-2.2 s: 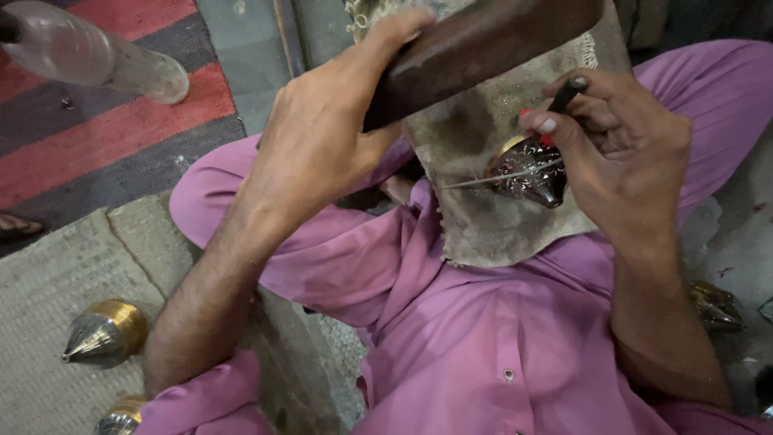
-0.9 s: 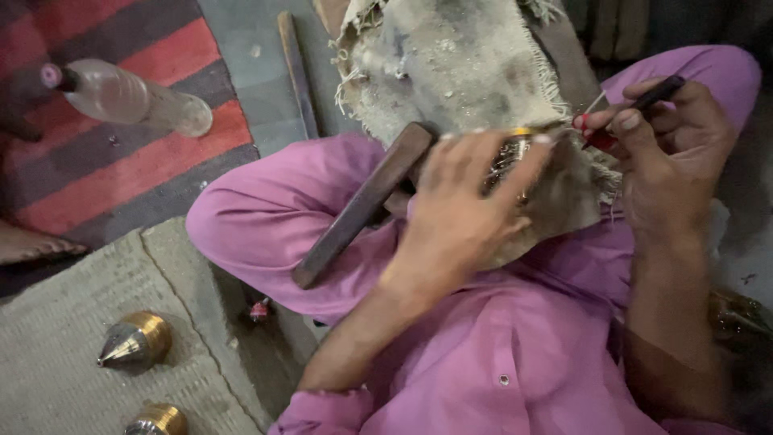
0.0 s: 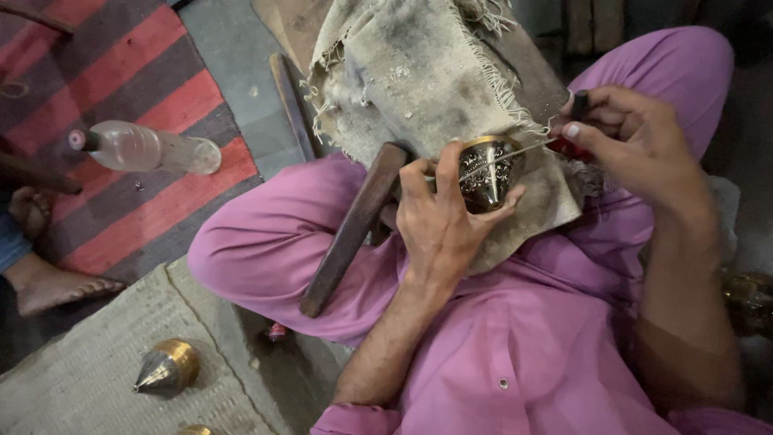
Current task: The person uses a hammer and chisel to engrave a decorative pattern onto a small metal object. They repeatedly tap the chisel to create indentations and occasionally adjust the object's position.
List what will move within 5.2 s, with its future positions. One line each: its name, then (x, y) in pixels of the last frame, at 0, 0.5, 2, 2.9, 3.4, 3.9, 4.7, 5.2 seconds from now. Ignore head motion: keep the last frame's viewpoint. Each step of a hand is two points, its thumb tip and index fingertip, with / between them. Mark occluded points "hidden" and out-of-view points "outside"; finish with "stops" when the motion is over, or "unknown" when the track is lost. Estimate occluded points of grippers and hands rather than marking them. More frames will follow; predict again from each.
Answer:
dark wooden mallet stick: (354, 230) (354, 230) (366, 225) (344, 189) (335, 176) (342, 171) (322, 174) (334, 160)
dark metal chisel: (576, 118) (571, 112) (431, 165) (433, 160) (437, 152) (437, 149) (441, 141) (442, 138)
left hand: (518, 193)/(455, 142) (486, 214)/(451, 197) (388, 247)/(356, 217) (351, 206)/(308, 159) (323, 191)/(307, 147) (320, 184)/(320, 138) (335, 200)/(291, 153) (321, 177)/(311, 124)
right hand: (570, 131)/(563, 112) (567, 124)/(562, 104) (432, 165)/(418, 151) (437, 161)/(426, 149) (440, 161)/(435, 144) (440, 160)/(433, 144) (439, 149)/(432, 133) (441, 151)/(439, 135)

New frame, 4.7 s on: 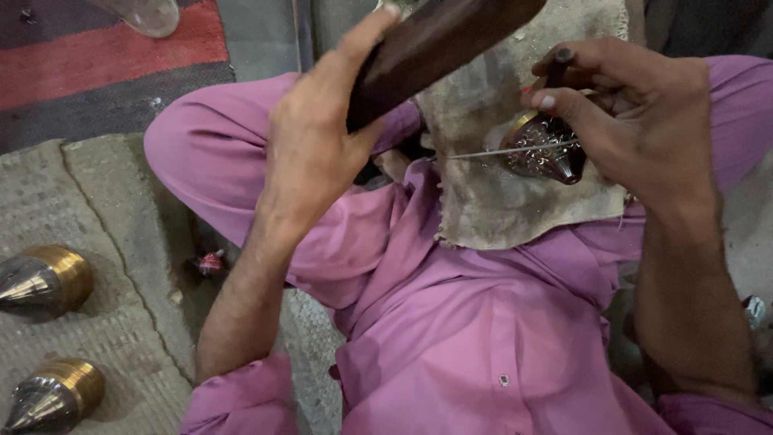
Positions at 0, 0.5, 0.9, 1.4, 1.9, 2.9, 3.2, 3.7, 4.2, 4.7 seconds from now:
dark wooden mallet stick: (393, 73) (413, 60) (416, 56) (386, 56) (412, 49) (409, 33) (429, 30) (467, 12) outside outside
dark metal chisel: (552, 82) (552, 79) (553, 81) (591, 63) (574, 67) (572, 68) (587, 66) (579, 72) (582, 66) (597, 61)
left hand: (384, 117)/(377, 21) (373, 80)/outside (377, 71)/outside (382, 101)/outside (400, 98)/(405, 5) (374, 51)/outside (400, 77)/outside (418, 47)/outside (415, 25)/outside (410, 37)/outside
right hand: (542, 91)/(546, 68) (542, 95)/(550, 73) (538, 95)/(544, 63) (572, 70)/(584, 48) (567, 84)/(574, 53) (559, 86)/(569, 58) (578, 67)/(587, 50) (567, 81)/(583, 67) (574, 72)/(584, 61) (579, 67)/(588, 47)

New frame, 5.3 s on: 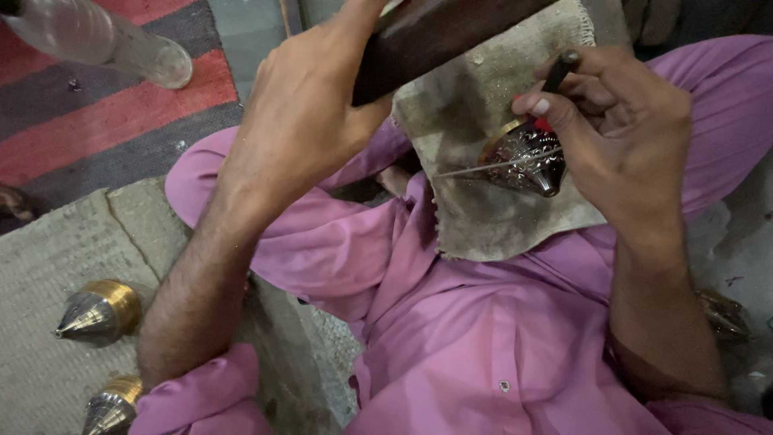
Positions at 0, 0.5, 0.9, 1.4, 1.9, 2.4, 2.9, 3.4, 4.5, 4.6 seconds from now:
dark wooden mallet stick: (396, 58) (361, 63) (381, 100) (369, 173) (370, 184) (370, 184) (369, 179) (375, 188) (365, 106) (339, 121)
dark metal chisel: (550, 87) (566, 86) (623, 83) (682, 69) (685, 91) (649, 110) (682, 85) (526, 100) (543, 88) (616, 47)
engraved metal cone with brass rim: (524, 156) (524, 156) (524, 156) (524, 156) (540, 146) (537, 149) stops
left hand: (385, 90)/outside (350, 59)/outside (384, 140)/(371, 62) (397, 194)/(367, 117) (533, 194)/(588, 118) (552, 189)/(507, 122) (426, 174)/(382, 126) (404, 218)/(377, 184) (342, 130)/(349, 50) (351, 146)/(321, 78)
right hand: (539, 92)/(543, 69) (555, 82)/(560, 70) (608, 71)/(623, 70) (671, 69)/(683, 62) (669, 85)/(679, 81) (639, 118)/(635, 95) (658, 90)/(683, 63) (514, 116)/(511, 89) (534, 94)/(539, 77) (591, 47)/(606, 34)

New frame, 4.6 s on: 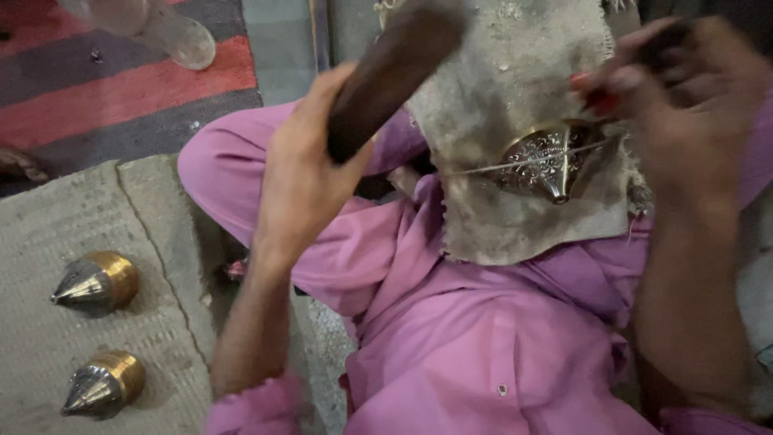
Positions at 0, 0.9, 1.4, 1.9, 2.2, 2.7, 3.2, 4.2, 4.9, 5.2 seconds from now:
dark wooden mallet stick: (365, 109) (337, 166) (401, 217) (411, 198) (413, 191) (403, 186) (407, 203) (415, 188) stops
dark metal chisel: (634, 66) (554, 65) (490, 105) (490, 104) (490, 104) (491, 106) (563, 54) outside outside outside
engraved metal cone with brass rim: (550, 161) (550, 161) (550, 161) (550, 161) (550, 161) (550, 161) (550, 161) (575, 154) (561, 136) (552, 138)
left hand: (370, 137)/(351, 66) (366, 169)/(328, 165) (434, 234)/(396, 212) (433, 215)/(392, 187) (431, 209)/(390, 172) (420, 201)/(383, 169) (418, 222)/(388, 177) (560, 191)/(578, 121) (569, 173)/(524, 133) (567, 174)/(524, 159)
right hand: (610, 64)/(626, 53) (554, 88)/(542, 61) (503, 117)/(469, 84) (506, 114)/(472, 90) (508, 114)/(470, 95) (506, 115)/(472, 98) outside outside outside outside

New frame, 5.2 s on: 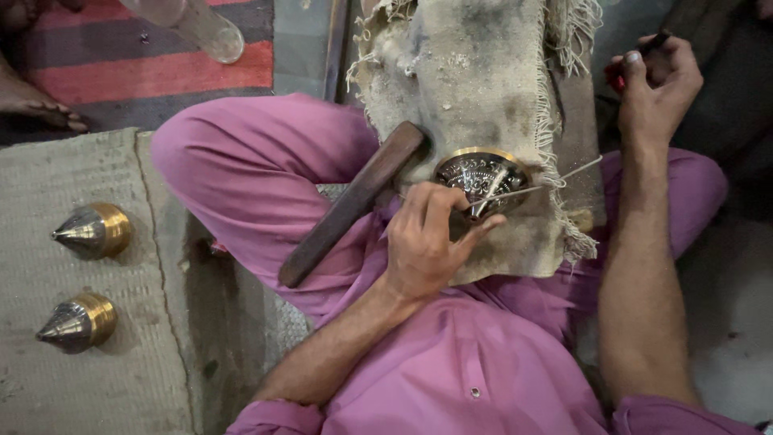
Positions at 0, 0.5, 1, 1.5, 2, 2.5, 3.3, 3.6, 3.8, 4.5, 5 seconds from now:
dark wooden mallet stick: (351, 204) (352, 193) (359, 196) (337, 164) (385, 77) (421, 56) (405, 27) (414, 32) (428, 18) (458, 35) (455, 34)
dark metal chisel: (640, 54) (650, 56) (547, 170) (501, 175) (509, 166) (507, 166) (524, 158) (517, 162) (515, 164) (512, 170) (508, 165)
engraved metal cone with brass rim: (481, 182) (467, 190) stops
left hand: (500, 219)/(461, 197) (381, 184)/(359, 154) (371, 221)/(368, 174) (357, 200)/(352, 159) (356, 126)/(396, 30) (370, 82)/(437, 1) (375, 56)/outside (375, 73)/outside (385, 56)/outside (405, 40)/outside (398, 63)/outside
right hand: (633, 27)/(638, 11) (643, 32)/(660, 14) (538, 171)/(545, 150) (499, 178)/(514, 155) (497, 166)/(512, 144) (496, 169)/(512, 152) (509, 161)/(526, 141) (505, 159)/(523, 140) (505, 162)/(521, 147) (498, 176)/(513, 166) (495, 169)/(509, 150)

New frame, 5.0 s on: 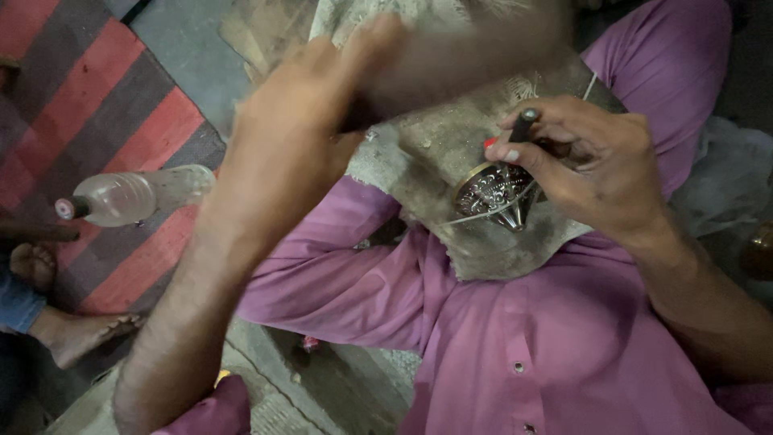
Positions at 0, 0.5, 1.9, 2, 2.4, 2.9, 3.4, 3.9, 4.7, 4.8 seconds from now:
dark wooden mallet stick: (399, 82) (329, 110) (376, 238) (376, 238) (376, 238) (374, 227) (359, 165) (402, 104) (322, 127) (347, 116)
dark metal chisel: (516, 138) (570, 115) (601, 124) (620, 105) (571, 127) (519, 126) (517, 131) (517, 132) (515, 129) (521, 123)
left hand: (358, 128)/(387, 21) (337, 144)/(310, 71) (525, 207)/(462, 180) (528, 205)/(463, 177) (513, 232)/(442, 203) (395, 243)/(368, 212) (366, 202)/(342, 142) (383, 151)/(375, 20) (317, 110)/(364, 57) (328, 133)/(342, 55)
right hand: (506, 150)/(507, 124) (553, 120)/(564, 102) (616, 135)/(595, 112) (620, 116)/(606, 93) (560, 129)/(569, 108) (509, 136)/(508, 110) (505, 135)/(513, 117) (504, 133)/(509, 113) (507, 136)/(507, 115) (509, 132)/(514, 112)

